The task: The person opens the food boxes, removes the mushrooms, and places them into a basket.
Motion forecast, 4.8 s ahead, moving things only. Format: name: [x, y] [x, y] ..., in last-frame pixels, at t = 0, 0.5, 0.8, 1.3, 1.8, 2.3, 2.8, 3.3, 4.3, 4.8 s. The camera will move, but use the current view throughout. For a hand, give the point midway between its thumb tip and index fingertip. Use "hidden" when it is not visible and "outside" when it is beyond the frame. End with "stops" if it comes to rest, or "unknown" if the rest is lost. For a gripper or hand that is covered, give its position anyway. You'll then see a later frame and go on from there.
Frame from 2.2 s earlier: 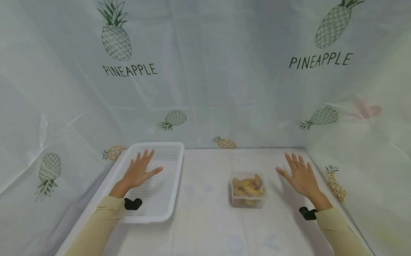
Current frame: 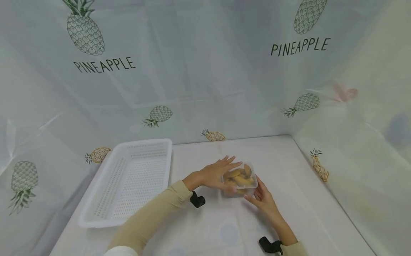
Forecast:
clear plastic box lid: [240, 176] [241, 176] [241, 176] [240, 176] [237, 175] [237, 171] [235, 159] [233, 151] stops
left hand: [240, 178] [242, 181] [245, 184] [249, 187] [247, 185] [246, 179] [239, 159] [230, 147] [227, 143] [219, 148]

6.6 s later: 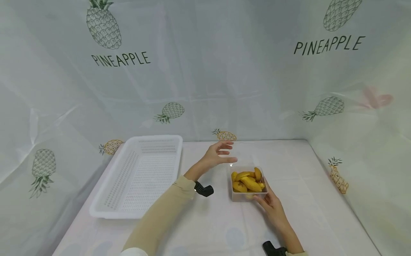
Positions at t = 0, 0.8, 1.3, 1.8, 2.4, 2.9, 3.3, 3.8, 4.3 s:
yellow mushroom: [250, 183] [250, 183] [250, 182] [251, 176] [239, 164] [219, 154] [196, 148] [175, 149] [158, 158]
left hand: [237, 152] [253, 180] [253, 182] [253, 175] [240, 163] [219, 153] [195, 147] [172, 147] [156, 157]

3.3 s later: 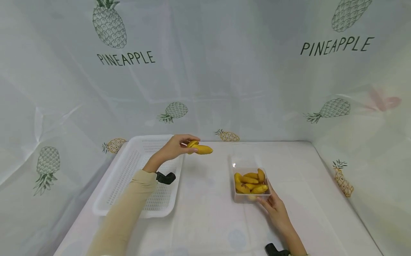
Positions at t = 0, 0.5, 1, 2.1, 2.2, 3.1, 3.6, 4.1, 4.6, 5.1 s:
yellow mushroom: [200, 149] [178, 149] [162, 158] [157, 166] stops
left hand: [199, 147] [176, 147] [159, 156] [154, 165] [153, 163] [200, 149] [227, 168] [245, 182] [250, 192] [249, 194]

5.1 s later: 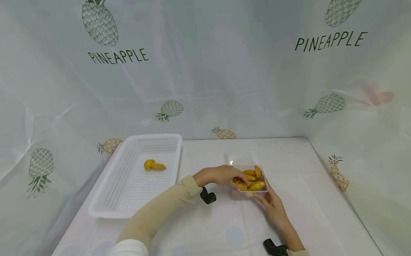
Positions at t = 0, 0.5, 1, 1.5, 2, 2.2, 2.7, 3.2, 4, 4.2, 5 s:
yellow mushroom: [241, 185] [241, 184] [242, 180] [236, 170] [214, 156] [199, 150] [175, 143] [164, 145] [166, 153] stops
left hand: [246, 192] [246, 191] [248, 185] [237, 164] [211, 151] [196, 145] [170, 139] [156, 141] [160, 149] [160, 150] [157, 149]

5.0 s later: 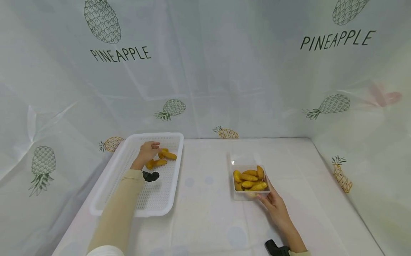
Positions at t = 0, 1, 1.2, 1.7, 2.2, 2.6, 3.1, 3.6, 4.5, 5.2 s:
yellow mushroom with brownish cap: [257, 173] [257, 173] [257, 173] [257, 173] [257, 173] [257, 173] [258, 173] [258, 173] [256, 171] [256, 163]
left hand: [159, 147] [200, 133] [216, 137] [244, 155] [256, 171] [262, 173] [266, 176] [266, 177] [265, 175] [263, 165]

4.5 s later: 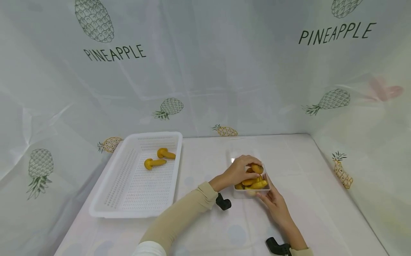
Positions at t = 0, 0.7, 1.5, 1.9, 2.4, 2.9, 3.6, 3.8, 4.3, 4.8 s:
yellow mushroom with brownish cap: [255, 169] [255, 161] [226, 146] [201, 142] [175, 142] [161, 149] [162, 166] stops
left hand: [264, 173] [262, 163] [231, 145] [203, 139] [176, 139] [163, 147] [166, 163] [167, 162] [171, 162] [169, 151]

